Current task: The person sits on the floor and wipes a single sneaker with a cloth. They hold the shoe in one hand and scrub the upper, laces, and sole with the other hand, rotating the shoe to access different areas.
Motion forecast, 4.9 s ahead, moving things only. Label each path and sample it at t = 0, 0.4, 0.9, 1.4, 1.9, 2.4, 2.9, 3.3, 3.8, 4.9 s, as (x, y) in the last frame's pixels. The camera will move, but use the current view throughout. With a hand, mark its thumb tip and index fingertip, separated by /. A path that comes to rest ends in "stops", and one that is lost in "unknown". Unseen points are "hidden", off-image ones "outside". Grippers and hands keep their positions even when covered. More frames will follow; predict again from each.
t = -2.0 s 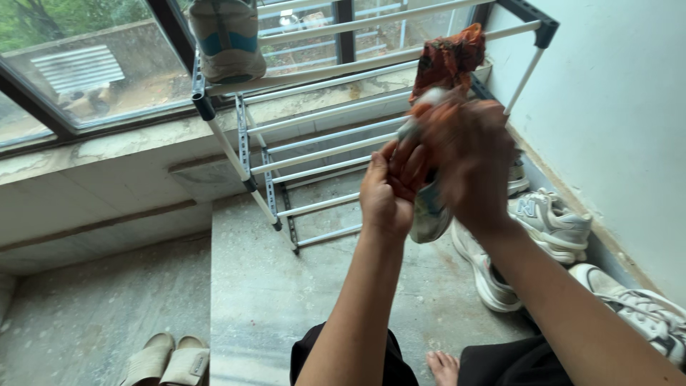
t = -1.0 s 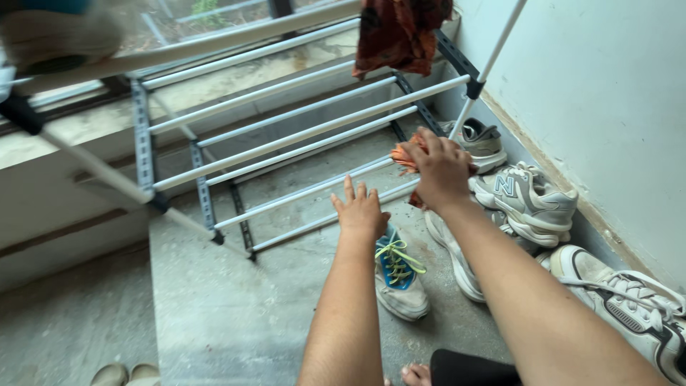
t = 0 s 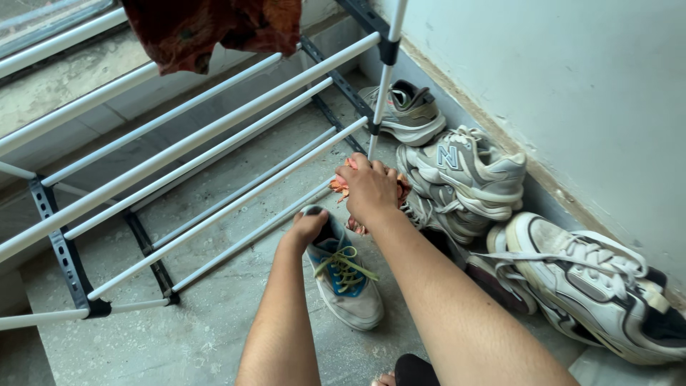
grey and blue sneaker with yellow laces: (343, 273) (352, 223) (380, 161) (393, 142) (435, 149) (425, 146) (436, 154) (405, 147) (363, 193) (405, 226)
orange patterned cloth: (348, 188) (357, 193) (408, 178) (395, 119) (446, 155) (398, 124) (472, 144) (395, 119) (411, 117) (411, 186)
left hand: (331, 221)/(316, 217) (346, 159)/(339, 163) (340, 148)/(357, 147) (346, 137)/(369, 130) (338, 154)/(363, 149) (329, 156)/(355, 140) (341, 168)/(365, 154) (344, 151)/(370, 143) (376, 126)/(410, 150) (378, 127)/(396, 171)
right hand: (354, 193)/(338, 174) (359, 173)/(351, 149) (414, 158)/(414, 139) (393, 135)/(382, 108) (449, 155)/(445, 134) (394, 135)/(389, 107) (478, 158)/(480, 127) (403, 138)/(392, 110) (438, 124)/(415, 90) (416, 159)/(403, 137)

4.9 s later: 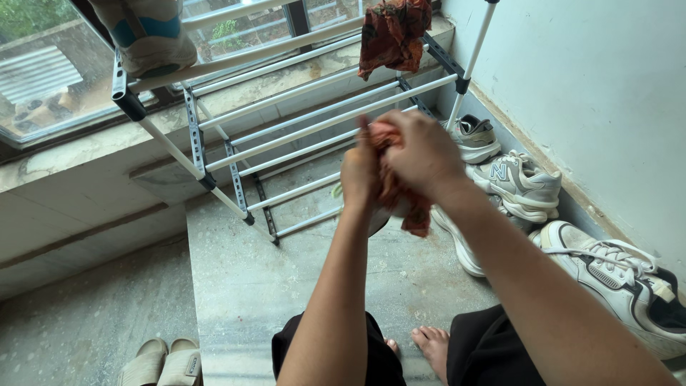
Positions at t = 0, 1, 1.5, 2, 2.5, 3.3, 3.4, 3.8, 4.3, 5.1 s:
grey and blue sneaker with yellow laces: (375, 209) (386, 166) (375, 121) (374, 99) (399, 149) (411, 113) (404, 119) (378, 154) (381, 167) (395, 154)
orange patterned cloth: (397, 177) (443, 183) (436, 116) (372, 154) (476, 176) (499, 127) (489, 126) (429, 173) (401, 130) (457, 96)
left hand: (361, 120)/(383, 164) (395, 170)/(354, 133) (362, 128)/(333, 125) (355, 120)/(324, 117) (392, 164)/(364, 125) (386, 137)/(361, 171) (389, 149)/(368, 178) (369, 136)/(383, 144) (360, 132)/(395, 136) (346, 140)/(385, 139)
right hand: (400, 151)/(387, 129) (403, 167)/(411, 156) (462, 119)/(436, 85) (393, 147)/(366, 127) (459, 142)/(436, 124) (414, 151)/(422, 139) (412, 138)/(415, 141) (409, 145)/(403, 138) (384, 143)/(401, 131) (481, 95)/(465, 72)

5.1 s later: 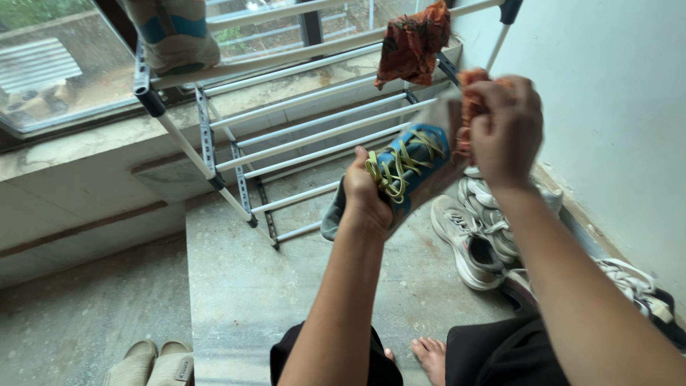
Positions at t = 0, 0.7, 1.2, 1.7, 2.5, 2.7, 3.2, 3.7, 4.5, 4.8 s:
grey and blue sneaker with yellow laces: (405, 166) (383, 164) (360, 155) (391, 154) (387, 169) (368, 150) (384, 160) (376, 151) (355, 134) (373, 148)
orange patterned cloth: (469, 113) (425, 117) (422, 160) (460, 120) (434, 146) (455, 205) (496, 90) (448, 152) (475, 179) (533, 85)
left hand: (357, 150)/(396, 151) (344, 164)/(366, 157) (321, 169)/(341, 153) (364, 148)/(382, 152) (371, 134)/(388, 149) (330, 138)/(354, 135) (397, 170)/(392, 179) (411, 178)/(407, 165) (365, 148)/(356, 135) (392, 169)/(386, 143)
right hand: (493, 113)/(479, 89) (437, 133)/(426, 114) (433, 149)/(427, 120) (440, 117)/(469, 84) (443, 144)/(432, 139) (444, 167)/(442, 153) (536, 73)/(536, 47) (432, 144)/(453, 145) (478, 177)/(475, 164) (565, 70)/(565, 50)

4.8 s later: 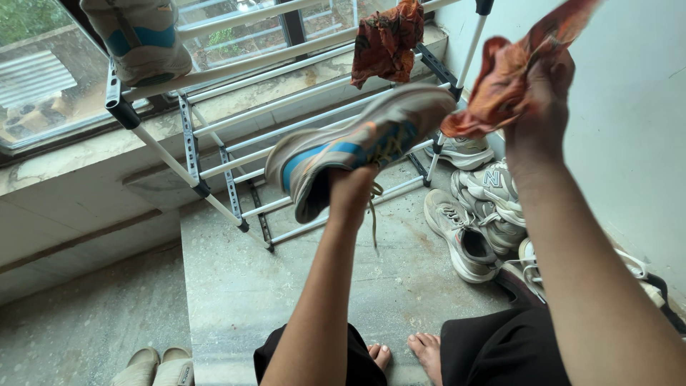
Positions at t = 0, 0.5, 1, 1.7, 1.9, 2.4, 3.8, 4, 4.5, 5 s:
grey and blue sneaker with yellow laces: (356, 148) (359, 166) (376, 169) (371, 170) (375, 168) (370, 179) (357, 180) (378, 147) (388, 118) (346, 150)
orange patterned cloth: (512, 77) (407, 126) (429, 119) (429, 124) (432, 138) (408, 144) (346, 128) (352, 121) (367, 103) (353, 90)
left hand: (376, 168)/(369, 142) (399, 173)/(404, 159) (339, 154)/(350, 157) (355, 150)/(366, 155) (353, 147)/(370, 152) (362, 149)/(383, 158) (344, 149)/(354, 143) (342, 159)/(354, 146) (315, 159)/(328, 151) (321, 133)/(337, 128)
right hand: (543, 60)/(543, 40) (431, 138)/(415, 103) (436, 127)/(430, 120) (412, 143)/(429, 144) (433, 144)/(448, 104) (421, 125)/(418, 115) (349, 133)/(349, 131) (333, 125)/(329, 119) (346, 110)/(344, 99) (376, 89)/(357, 82)

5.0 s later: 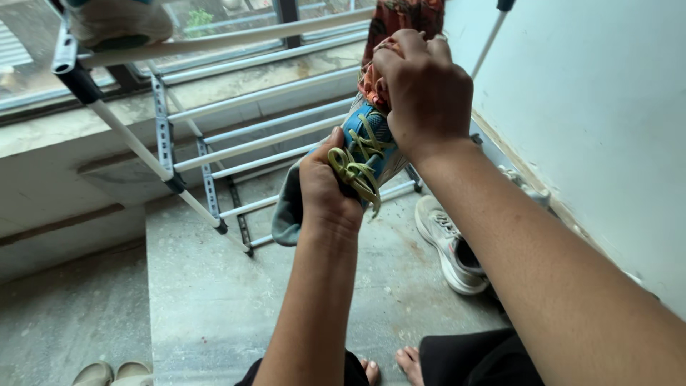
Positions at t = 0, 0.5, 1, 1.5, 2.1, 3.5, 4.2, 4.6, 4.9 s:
grey and blue sneaker with yellow laces: (359, 150) (363, 159) (377, 187) (368, 181) (375, 174) (380, 180) (354, 168) (364, 166) (358, 161)
orange patterned cloth: (375, 80) (404, 166) (423, 143) (407, 128) (510, 100) (435, 146) (412, 153) (447, 163) (419, 174)
left hand: (332, 128)/(350, 124) (340, 144)/(358, 142) (369, 158)/(380, 164) (350, 162)/(366, 163) (357, 154)/(366, 165) (363, 158)/(371, 167) (406, 181)/(400, 164) (402, 187)/(397, 170) (413, 175)/(395, 165)
right hand: (401, 82)/(381, 71) (400, 177)/(402, 179) (427, 150)/(420, 154) (404, 139)/(396, 130) (488, 114)/(505, 82) (439, 163)/(431, 140) (413, 167)/(399, 154) (449, 188)/(432, 147) (399, 186)/(420, 158)

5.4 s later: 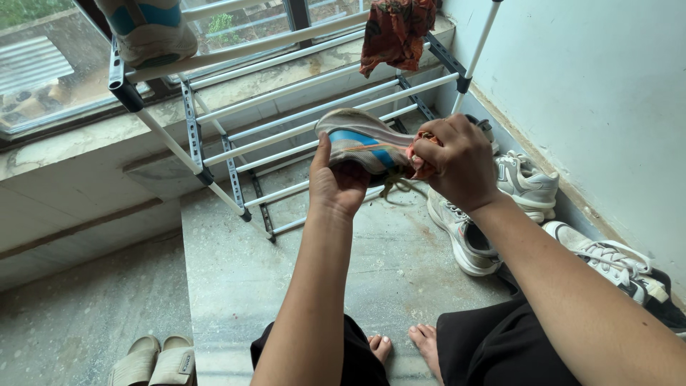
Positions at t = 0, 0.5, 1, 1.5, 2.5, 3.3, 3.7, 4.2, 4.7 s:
grey and blue sneaker with yellow laces: (375, 148) (379, 144) (370, 144) (370, 136) (367, 152) (369, 141) (375, 183) (381, 154) (341, 172)
orange patterned cloth: (424, 155) (439, 156) (381, 148) (454, 157) (386, 115) (415, 133) (362, 129) (424, 113) (369, 149)
left hand: (322, 135)/(346, 140) (327, 140)/(355, 139) (349, 133)/(379, 130) (298, 133)/(329, 127) (358, 124)/(377, 128) (356, 127)/(357, 132) (339, 133)/(372, 129) (359, 130)/(388, 135) (368, 141)/(379, 139)
right hand: (411, 159)/(420, 152) (434, 165)/(446, 133) (386, 157)/(372, 136) (452, 175)/(449, 145) (373, 143)/(377, 96) (401, 145)/(408, 113) (371, 134)/(357, 112) (414, 116)/(430, 82) (363, 148)/(360, 126)

